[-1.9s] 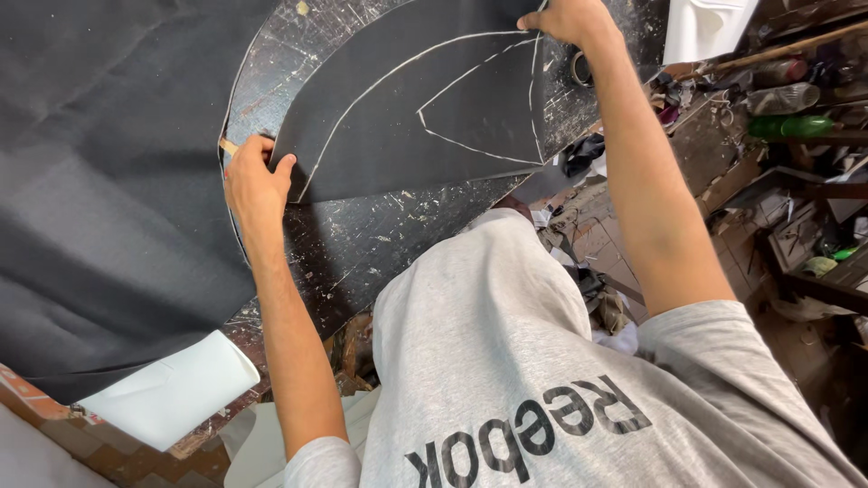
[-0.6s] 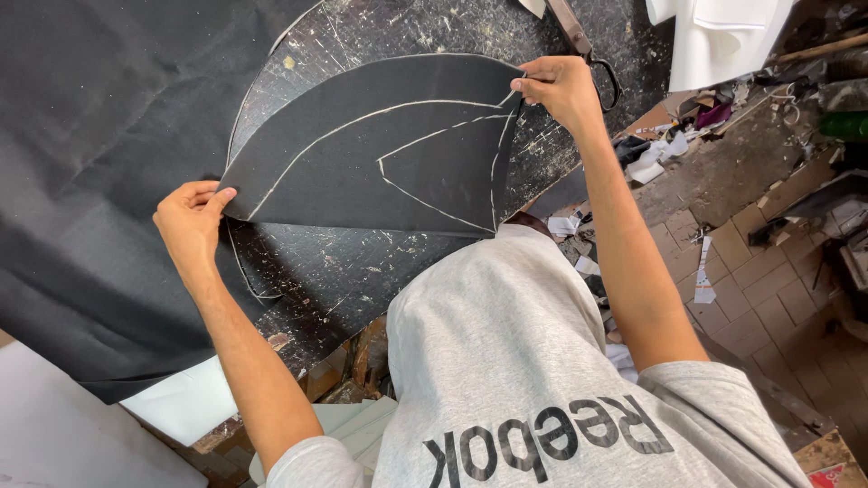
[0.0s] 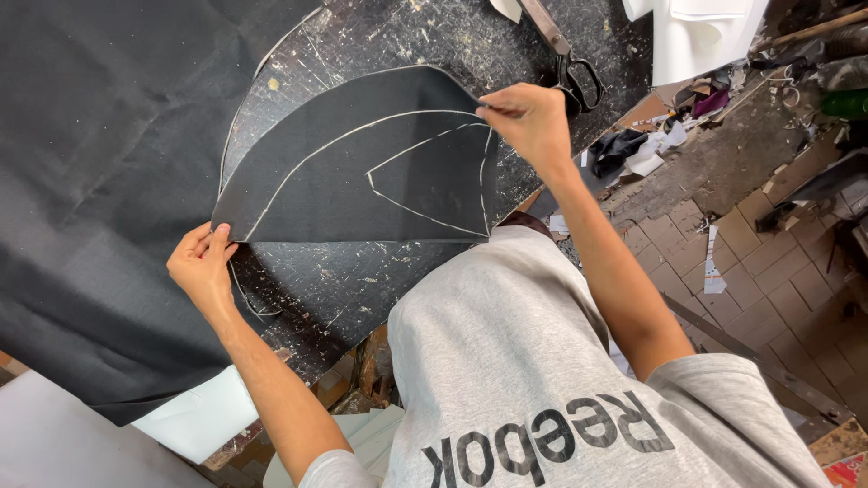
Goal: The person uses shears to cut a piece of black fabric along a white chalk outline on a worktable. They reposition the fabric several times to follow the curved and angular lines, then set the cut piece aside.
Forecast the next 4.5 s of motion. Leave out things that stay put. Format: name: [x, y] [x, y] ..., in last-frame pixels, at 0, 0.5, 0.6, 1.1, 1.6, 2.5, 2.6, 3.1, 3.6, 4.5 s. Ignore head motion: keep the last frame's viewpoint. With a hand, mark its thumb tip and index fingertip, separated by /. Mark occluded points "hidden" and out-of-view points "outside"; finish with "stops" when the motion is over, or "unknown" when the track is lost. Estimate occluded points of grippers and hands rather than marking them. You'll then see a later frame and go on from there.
black fabric piece with chalk outline: [373, 165] [364, 165] [363, 165] [365, 155] [370, 155] [375, 115] [388, 102] [396, 78] [403, 113] [415, 129]
large metal shears: [560, 52] [560, 52] [560, 52] [560, 52] [560, 52] [560, 52] [560, 52] [560, 52] [561, 74] [607, 218]
left hand: [224, 224]/[216, 219] [227, 226]/[219, 225] [223, 225]/[216, 224] [214, 214]/[200, 215] [279, 209]/[257, 200] unknown
right hand: [481, 110]/[483, 96] [453, 134]/[458, 129] [454, 135]/[458, 129] [478, 78]/[485, 72] [477, 78]/[484, 66] [508, 161]/[524, 153] [501, 178]/[518, 168] [571, 157]/[585, 153] [555, 117]/[576, 92] [641, 241]/[654, 240]

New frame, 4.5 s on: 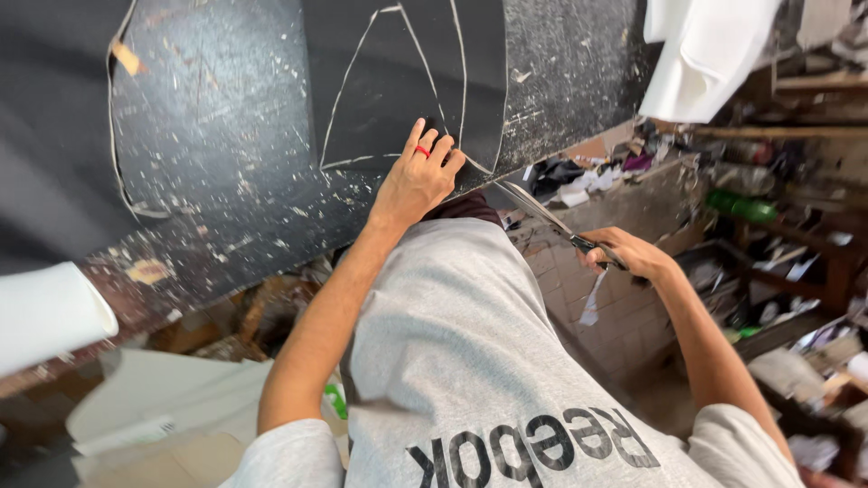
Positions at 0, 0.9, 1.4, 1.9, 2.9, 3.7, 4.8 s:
black fabric piece with chalk outline: [400, 54] [410, 80] [411, 82] [411, 83] [406, 55] [399, 37] [397, 40]
large metal shears: [559, 228] [526, 190] [526, 189] [525, 191] [512, 210] [454, 209] [452, 187]
left hand: [448, 167]/[452, 154] [465, 169]/[458, 151] [464, 169]/[458, 150] [466, 169]/[457, 153] [455, 161]/[452, 150] [444, 169]/[443, 158] [442, 168]/[441, 159]
right hand: [585, 258]/[589, 262] [550, 227]/[552, 221] [552, 217]/[568, 223] [545, 214]/[562, 229] [524, 234]/[534, 256] [457, 241]/[444, 268] [445, 211]/[437, 245]

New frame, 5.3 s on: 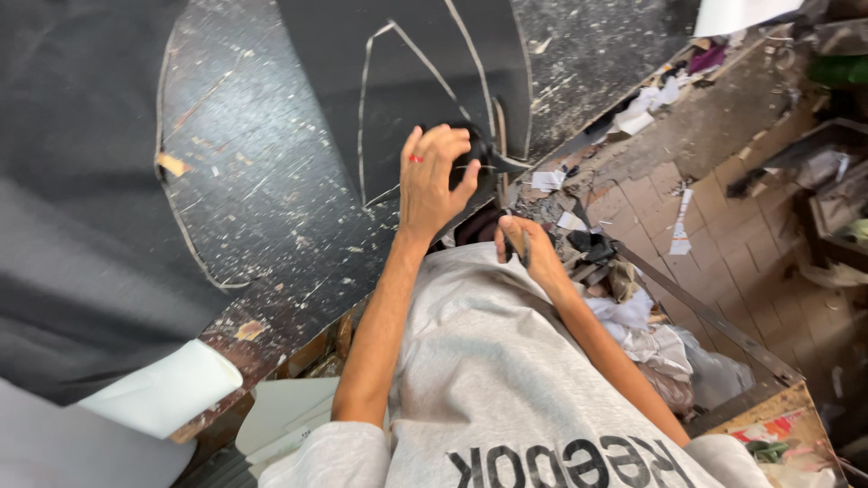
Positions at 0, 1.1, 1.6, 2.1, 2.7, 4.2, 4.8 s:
black fabric piece with chalk outline: [407, 65] [416, 57] [419, 53] [423, 76] [422, 86] [420, 37] [438, 30]
large metal shears: [505, 187] [510, 187] [517, 202] [514, 210] [509, 212] [510, 193] [507, 190]
left hand: [474, 163]/[464, 147] [377, 108]/[352, 54] [375, 120]/[367, 68] [367, 188]/[342, 198] [380, 217]/[366, 223] outside outside
right hand: [506, 217]/[500, 249] [516, 217]/[507, 244] [524, 226]/[519, 254] [520, 239]/[515, 262] [515, 238]/[505, 261] [515, 225]/[514, 247] [512, 223]/[508, 244]

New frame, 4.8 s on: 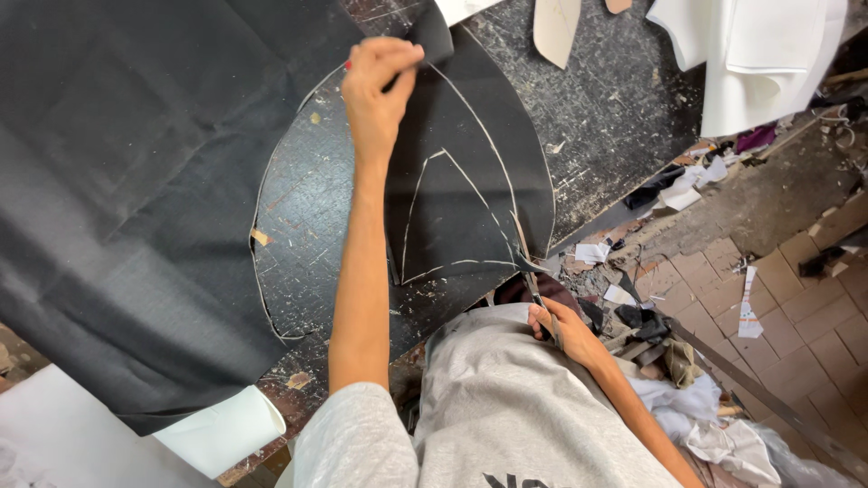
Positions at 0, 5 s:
large metal shears: [529, 274] [542, 191]
right hand: [533, 304]/[531, 324] [540, 219]/[564, 249]

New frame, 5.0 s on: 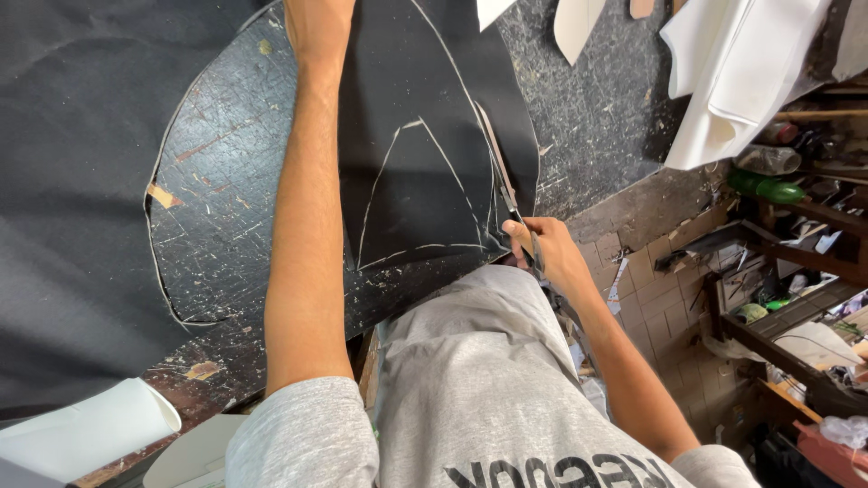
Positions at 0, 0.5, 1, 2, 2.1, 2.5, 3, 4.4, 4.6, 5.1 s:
black fabric piece with chalk outline: hidden hidden [422, 110] [404, 89] [403, 85] [404, 86] [399, 78] [382, 56] [383, 57] [396, 70]
large metal shears: [509, 192] [507, 165] [509, 140] [503, 82] [502, 79] [500, 56] [496, 32] outside outside outside
right hand: [503, 223]/[519, 256] [506, 194]/[527, 230] [505, 171]/[531, 202] [499, 112]/[537, 146] [500, 102]/[537, 138] [496, 85]/[540, 117] [494, 64]/[542, 89] [443, 13]/[499, 46] [441, 13]/[496, 44] outside/[488, 42]

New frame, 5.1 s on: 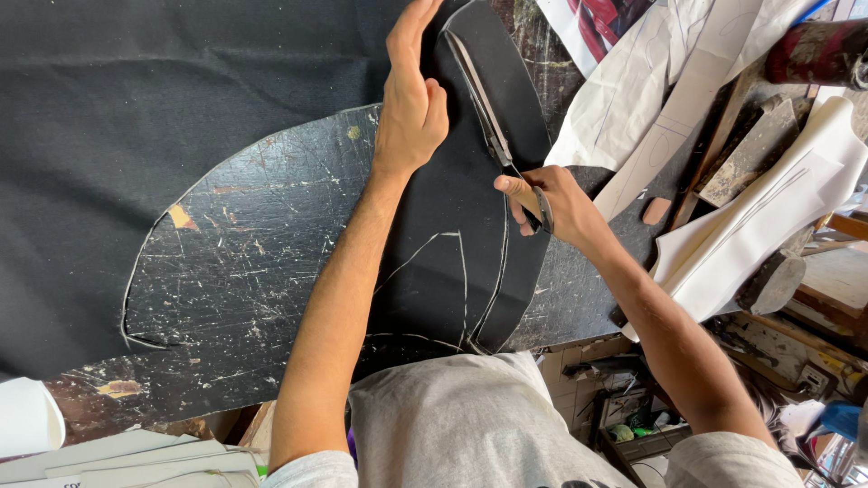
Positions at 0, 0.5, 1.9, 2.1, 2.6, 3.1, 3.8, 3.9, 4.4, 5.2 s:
black fabric piece with chalk outline: [445, 217] [444, 226] [424, 282] [403, 333] [291, 434] [359, 285] [344, 274] [346, 274] [345, 267] [332, 266]
large metal shears: [500, 152] [492, 137] [580, 274] stops
curved black fabric offcut strip: [522, 129] [522, 129] [504, 188] [520, 201] [557, 201] stops
left hand: [428, 82]/[424, 2] [424, 71]/outside [417, 215]/[443, 209] [382, 285]/[401, 279] outside/[302, 484] unknown
right hand: [497, 180]/[525, 221] [480, 168]/[513, 203] [498, 290]/[525, 277] [537, 287]/[562, 268] [421, 370]/[424, 332] [411, 316]/[428, 291] [419, 327]/[438, 315] [414, 321]/[436, 307] [400, 282]/[426, 257] [325, 216]/[334, 178]

